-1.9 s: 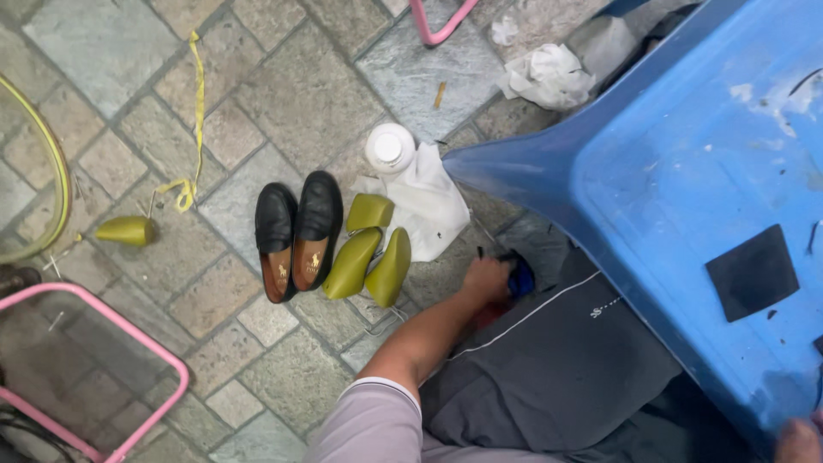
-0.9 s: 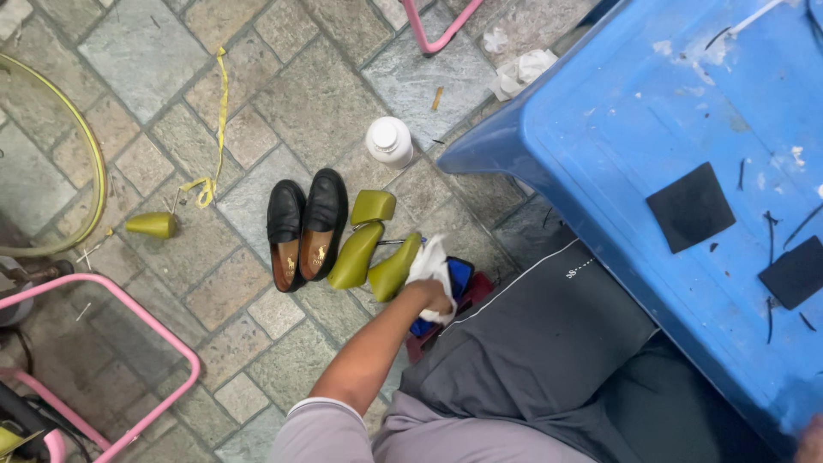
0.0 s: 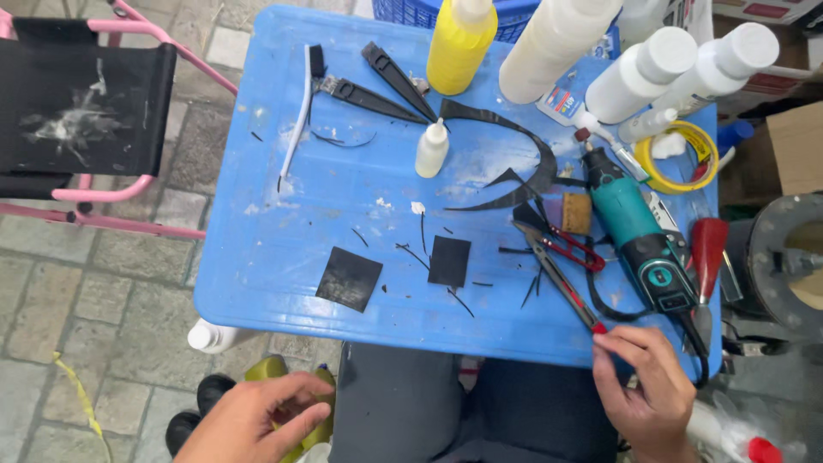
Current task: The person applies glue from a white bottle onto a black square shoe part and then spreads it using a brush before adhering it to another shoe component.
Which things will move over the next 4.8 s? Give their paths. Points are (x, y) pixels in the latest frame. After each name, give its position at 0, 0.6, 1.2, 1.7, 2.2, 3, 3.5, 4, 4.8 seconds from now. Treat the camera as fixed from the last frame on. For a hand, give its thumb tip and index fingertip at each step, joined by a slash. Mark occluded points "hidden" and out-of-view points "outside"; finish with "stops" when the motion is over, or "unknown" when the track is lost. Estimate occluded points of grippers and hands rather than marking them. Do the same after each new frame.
black brush with pointed handle: (397, 80) (397, 80) (368, 65) (525, 343) (591, 389) (611, 406) (551, 413) (496, 419) (567, 354)
left hand: (322, 414)/(326, 396) (368, 117)/(387, 78) (341, 91)/(332, 50) (466, 339)/(467, 299) (537, 344)/(534, 320) (559, 377)/(553, 361) (487, 421)/(495, 433) (447, 424)/(431, 428) (513, 355)/(526, 344)
right hand: (596, 344)/(605, 337) (577, 343)/(586, 331) (569, 341)/(578, 329) (558, 349)/(553, 335) (559, 367)/(561, 354) (588, 404)/(589, 389) (558, 448)/(546, 441) (520, 434)/(526, 428) (573, 352)/(554, 338)

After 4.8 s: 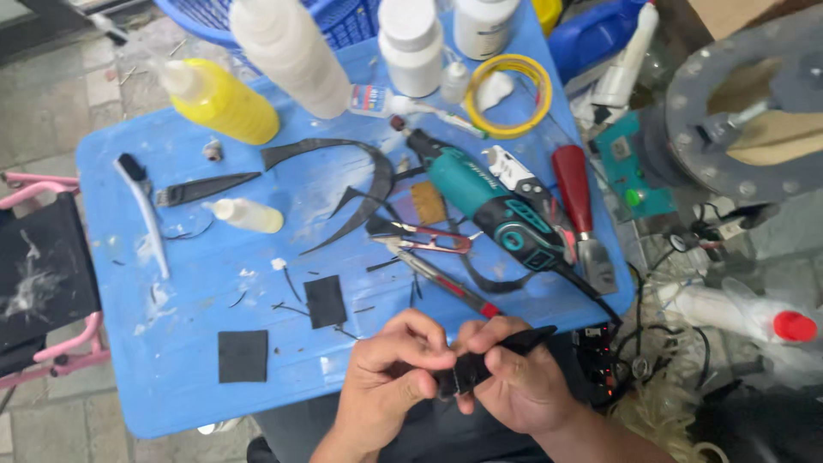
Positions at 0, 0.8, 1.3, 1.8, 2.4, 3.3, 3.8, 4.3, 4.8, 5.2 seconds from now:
black brush with pointed handle: (491, 360) (506, 352) (507, 326) (482, 344) (500, 321) (425, 299) (520, 88) (385, 52) (362, 35) (355, 48)
smaller black square shoe patch: (325, 301) (325, 301) (325, 301) (325, 301) (367, 296) (397, 296) (398, 271) stops
larger scuffed black square shoe patch: (243, 356) (243, 356) (243, 356) (243, 356) (243, 356) (280, 332) (267, 323) (254, 313) stops
left hand: (428, 384)/(445, 364) (454, 335)/(436, 312) (436, 348)/(411, 301) (379, 345)/(351, 319) (385, 326)/(354, 275) (307, 333)/(244, 299) (303, 236)/(261, 194) outside (304, 1)/outside (313, 17)/(304, 5)
right hand: (501, 352)/(479, 342) (481, 346)/(483, 331) (508, 318)/(485, 303) (454, 332)/(459, 317) (485, 311)/(476, 301) (395, 308)/(411, 284) (441, 114)/(485, 59) (340, 87)/(365, 24) (305, 67)/(320, 15) (306, 85)/(315, 14)

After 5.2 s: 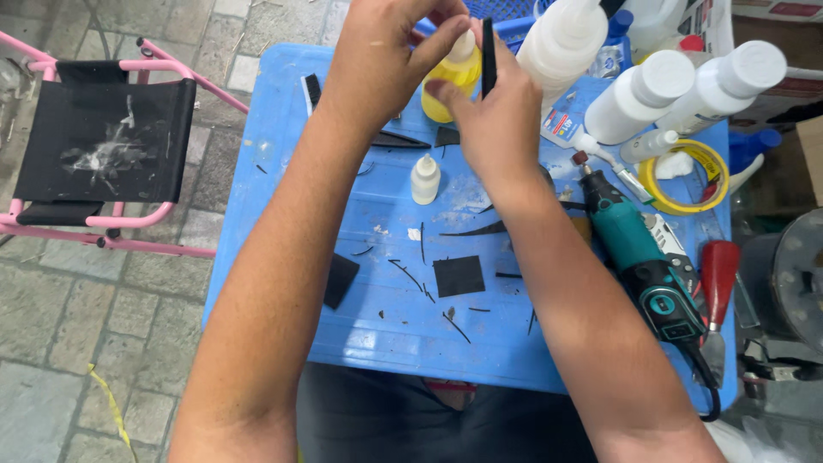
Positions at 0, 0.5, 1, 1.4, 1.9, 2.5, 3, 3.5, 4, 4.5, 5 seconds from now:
black brush with pointed handle: (487, 58) (587, 59) (668, 396) (599, 411) (581, 377) (560, 337) (581, 312) (598, 322) (670, 328) (685, 338) (690, 350)
smaller black square shoe patch: (459, 275) (459, 275) (459, 275) (459, 275) (459, 275) (459, 275) (463, 281) (465, 296) (448, 293) (469, 305) (472, 307)
large white glue squeeze bottle: (561, 54) (546, 59) (573, 375) (513, 385) (563, 350) (588, 279) (606, 262) (623, 276) (626, 286) (638, 294) (637, 300)
left hand: (461, 24)/(456, 11) (444, 43)/(439, 1) outside/(501, 354) (507, 401)/(468, 336) (537, 455)/(528, 409) (459, 305)/(439, 263) (463, 299)/(442, 291) (440, 304)/(470, 287) (424, 300)/(452, 290) (431, 294)/(476, 294) (436, 298)/(478, 296)
right hand: (431, 83)/(461, 21) (507, 75)/(572, 13) (550, 406)/(582, 322) (597, 389)/(529, 365) (609, 313)/(536, 286) (647, 251)/(567, 222) (658, 279)/(601, 227) (647, 308)/(627, 232) (642, 324)/(632, 241) (654, 333)/(640, 244) (638, 345)/(648, 253)

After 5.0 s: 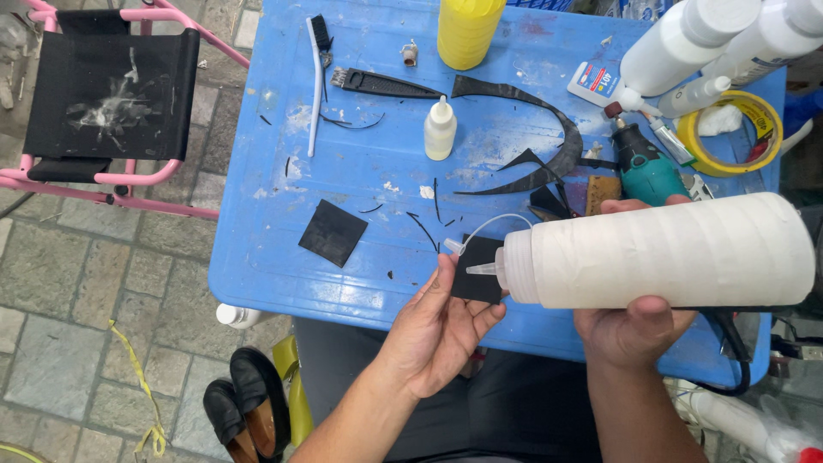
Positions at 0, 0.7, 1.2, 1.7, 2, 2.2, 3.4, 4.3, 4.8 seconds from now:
black brush with pointed handle: (714, 310) (726, 310) (726, 311) (737, 327) hidden hidden hidden (526, 237) (498, 183)
smaller black square shoe patch: (478, 269) (479, 271) (483, 271) (479, 266) (472, 261) (473, 260) (483, 267) (419, 278) (409, 280)
large white glue squeeze bottle: (658, 252) (668, 251) (669, 251) (679, 267) (683, 289) (682, 297) (685, 305) (556, 142) (509, 91)
left hand: (439, 256)/(484, 256) (439, 257)/(483, 255) (444, 259)/(485, 255) (443, 258)/(481, 249) (435, 253)/(481, 242) (435, 253)/(482, 242) (448, 259)/(484, 247) (383, 276)/(420, 254) (375, 280)/(410, 257)
right hand: (656, 302)/(672, 209) (669, 292)/(696, 207) (668, 290)/(693, 211) (670, 295)/(719, 218) (676, 330)/(716, 236) (669, 340)/(718, 244) (689, 352)/(734, 245) (586, 153)/(522, 140) (539, 111)/(478, 98)

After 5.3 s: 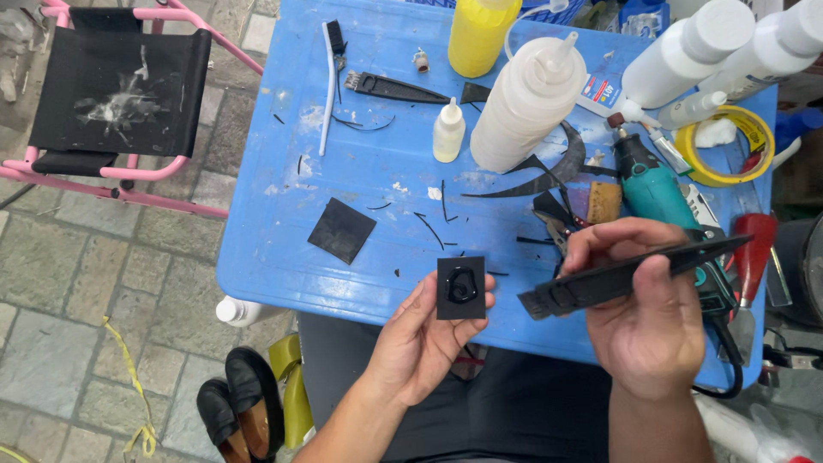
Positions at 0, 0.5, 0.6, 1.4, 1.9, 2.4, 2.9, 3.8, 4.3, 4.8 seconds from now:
black brush with pointed handle: (624, 277) (568, 259) (561, 257) (594, 259) (588, 289) (600, 292) (648, 282) (609, 299) (530, 335) (552, 339)
smaller black square shoe patch: (460, 287) (472, 296) (473, 297) (466, 285) (466, 285) (473, 287) (476, 288) (477, 284) (478, 287) (486, 321)
left hand: (427, 278)/(467, 266) (437, 282)/(478, 275) (438, 282)/(479, 273) (432, 280)/(471, 267) (438, 286)/(459, 240) (447, 295)/(461, 244) (447, 299)/(456, 249) (446, 298)/(448, 254) (451, 302)/(446, 258) (489, 359)/(484, 274)
right hand: (663, 266)/(606, 237) (559, 263)/(559, 241) (549, 261)/(550, 239) (576, 252)/(593, 244) (571, 279)/(585, 270) (576, 281)/(589, 272) (635, 265)/(655, 259) (632, 279)/(607, 280) (521, 313)/(512, 296) (527, 325)/(521, 324)

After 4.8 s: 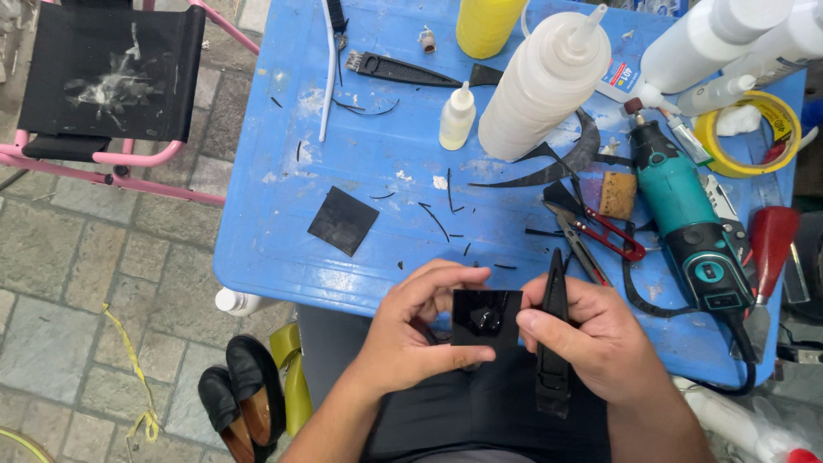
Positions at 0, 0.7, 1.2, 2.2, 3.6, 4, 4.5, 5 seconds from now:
black brush with pointed handle: (554, 334) (598, 272) (579, 265) (610, 291) (534, 301) (541, 292) (546, 290) (615, 250)
smaller black square shoe patch: (486, 318) (464, 298) (469, 309) (454, 285) (469, 280) (476, 279) (478, 298) (454, 254)
left hand: (490, 359)/(483, 270) (469, 334)/(451, 267) (471, 342)/(450, 284) (472, 319)/(430, 272) (490, 315)/(436, 275) (500, 326)/(431, 255) (474, 343)/(467, 253) (460, 296)/(427, 223)
right hand: (529, 320)/(522, 319) (612, 248)/(584, 236) (576, 255)/(576, 246) (598, 278)/(600, 272) (502, 308)/(498, 295) (500, 305)/(503, 300) (508, 310)/(508, 301) (618, 254)/(600, 236)

